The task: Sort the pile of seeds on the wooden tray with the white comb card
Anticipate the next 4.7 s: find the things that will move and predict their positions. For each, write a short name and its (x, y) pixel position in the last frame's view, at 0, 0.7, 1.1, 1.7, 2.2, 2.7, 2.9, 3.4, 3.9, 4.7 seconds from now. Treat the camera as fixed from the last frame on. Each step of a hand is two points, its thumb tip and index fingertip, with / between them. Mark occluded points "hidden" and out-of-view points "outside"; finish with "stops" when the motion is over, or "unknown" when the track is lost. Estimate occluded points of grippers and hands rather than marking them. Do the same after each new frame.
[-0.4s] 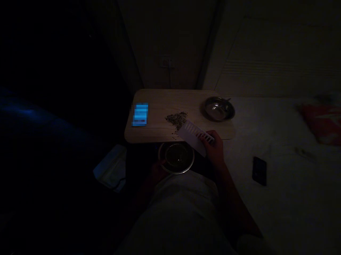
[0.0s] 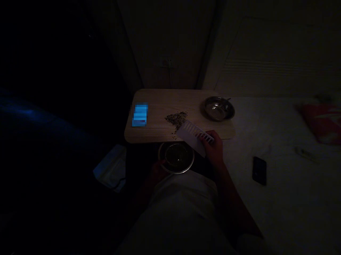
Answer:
left hand: (166, 165)/(163, 161) (166, 164)/(162, 160) (166, 161)/(167, 157) (167, 160)/(169, 155) (166, 160)/(167, 156) (166, 162)/(166, 158) (167, 160)/(168, 158) (166, 160)/(167, 156) (166, 164)/(164, 160) (166, 161)/(168, 158)

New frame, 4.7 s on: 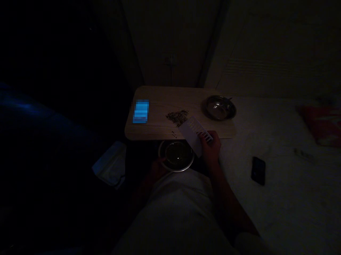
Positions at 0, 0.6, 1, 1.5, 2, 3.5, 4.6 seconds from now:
white comb card: (196, 135) (203, 134) (206, 133) (203, 133) stops
right hand: (201, 135)/(204, 136) (210, 133)/(214, 135) (213, 133)/(217, 135) (209, 133)/(213, 135) (209, 133)/(212, 134) stops

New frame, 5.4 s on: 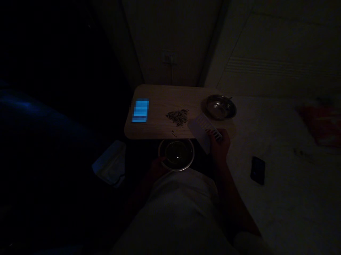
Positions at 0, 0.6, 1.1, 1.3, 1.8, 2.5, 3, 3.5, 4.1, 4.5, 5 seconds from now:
white comb card: (204, 132) (198, 137) stops
right hand: (210, 132)/(213, 133) (204, 135)/(208, 137) (203, 138)/(207, 138) stops

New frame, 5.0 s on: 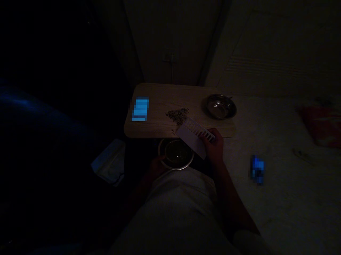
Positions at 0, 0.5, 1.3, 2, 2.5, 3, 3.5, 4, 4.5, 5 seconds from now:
white comb card: (195, 137) (196, 138) (194, 139) (202, 139) (198, 140) (202, 139) (201, 139) (206, 135) (207, 134) (212, 136)
right hand: (201, 135)/(205, 136) (202, 136)/(206, 137) (201, 137)/(204, 138) (209, 135)/(213, 138) (205, 136)/(209, 139) (208, 135)/(212, 137) (207, 136)/(211, 137) (213, 134)/(217, 137) (215, 134)/(220, 135) (219, 135)/(223, 137)

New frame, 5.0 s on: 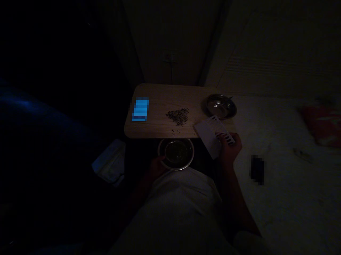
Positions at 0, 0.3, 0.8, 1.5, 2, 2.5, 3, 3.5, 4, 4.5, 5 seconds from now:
white comb card: (214, 136) (216, 142) (205, 146) (205, 137) (207, 132) (205, 133) (202, 135) (203, 134) (209, 132) (203, 131) (206, 131)
left hand: (166, 155)/(169, 154) (167, 161)/(165, 157) (166, 164)/(164, 156) (166, 158)/(167, 154) stops
right hand: (221, 135)/(225, 137) (224, 142)/(227, 143) (214, 142)/(217, 143) (213, 135)/(216, 137) (215, 132)/(218, 134) (212, 132)/(214, 134) (209, 133)/(211, 135) (211, 133)/(213, 135) (216, 132)/(218, 134) (210, 131)/(212, 133) (213, 131)/(215, 133)

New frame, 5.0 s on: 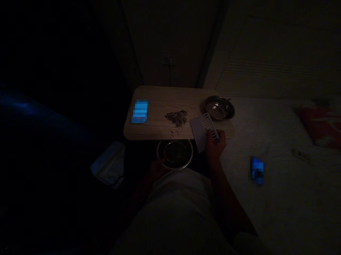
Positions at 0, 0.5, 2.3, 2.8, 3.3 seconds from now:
white comb card: (204, 132) (203, 131) (200, 135) (197, 136) (191, 133)
right hand: (210, 132)/(212, 134) (210, 132)/(212, 133) (206, 133)/(209, 136) (204, 133)/(207, 135) (198, 131)/(201, 132)

